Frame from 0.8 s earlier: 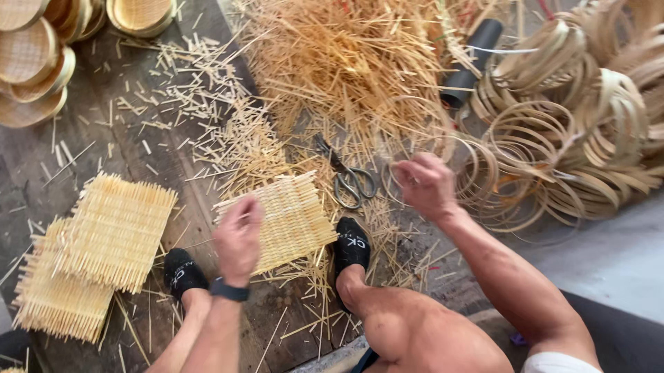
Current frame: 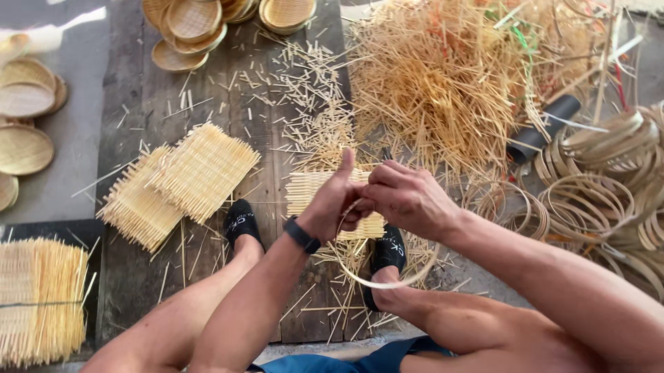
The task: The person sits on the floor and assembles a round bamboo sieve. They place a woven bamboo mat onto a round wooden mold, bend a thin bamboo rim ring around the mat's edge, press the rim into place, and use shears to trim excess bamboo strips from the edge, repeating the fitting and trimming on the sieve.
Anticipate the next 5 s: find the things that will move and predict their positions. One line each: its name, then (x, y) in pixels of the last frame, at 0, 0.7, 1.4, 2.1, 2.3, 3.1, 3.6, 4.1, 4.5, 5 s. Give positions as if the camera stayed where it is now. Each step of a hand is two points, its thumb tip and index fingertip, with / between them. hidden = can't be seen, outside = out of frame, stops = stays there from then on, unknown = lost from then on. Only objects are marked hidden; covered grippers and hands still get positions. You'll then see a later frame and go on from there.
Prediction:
thin bamboo rim ring: (386, 243) (345, 165) (336, 204) (331, 200) (335, 203) (334, 210) (336, 208) (339, 198) (341, 183) (332, 200)
square woven bamboo mat: (330, 204) (330, 204) (330, 204) (330, 204) (330, 204) (330, 204) (330, 204) (330, 204) (339, 173) (328, 196)
left hand: (343, 152)/(364, 201) (286, 144)/(301, 146) (314, 158)/(310, 177) (297, 161)/(308, 179) (301, 186)/(302, 181) (306, 209)/(300, 202) (307, 206)/(303, 200) (309, 192)/(305, 189) (332, 164)/(335, 160) (328, 169)/(331, 170)
right hand: (376, 201)/(365, 194) (402, 134)/(381, 149) (370, 162)/(372, 184) (368, 176)/(356, 183) (369, 190)/(368, 184) (362, 205)/(366, 199) (363, 202)/(368, 195) (365, 191)/(372, 187) (322, 227)/(318, 189) (332, 171)/(332, 165)

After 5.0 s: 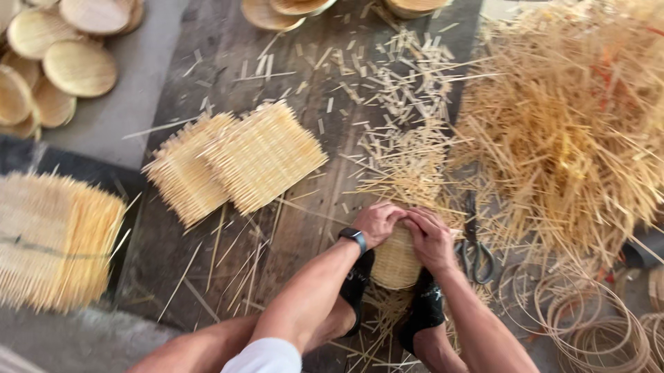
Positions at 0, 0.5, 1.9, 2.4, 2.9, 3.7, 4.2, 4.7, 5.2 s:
thin bamboo rim ring: (397, 252) (383, 260) hidden hidden hidden hidden hidden hidden hidden
square woven bamboo mat: (397, 254) (387, 264) (409, 253) (414, 251) (397, 241) stops
metal shears: (473, 245) (473, 245) (458, 275) (458, 298) (440, 263) (444, 246) stops
round wooden mold: hidden hidden (405, 254) (408, 252) (393, 239) stops
left hand: (402, 212)/(404, 212) (399, 238)/(393, 224) (399, 270)/(417, 235) (418, 279)/(421, 237) (403, 264)/(384, 217) (394, 265)/(413, 218) (402, 263)/(402, 219) (385, 267)/(412, 234) (406, 268)/(391, 222)
right hand: (409, 221)/(411, 214) (428, 234)/(430, 226) (453, 298)/(450, 291) (443, 290)/(436, 304) (441, 282)/(467, 277) (450, 258)/(472, 249) (457, 257)/(471, 249) (457, 256)/(472, 248) (447, 261)/(468, 247)

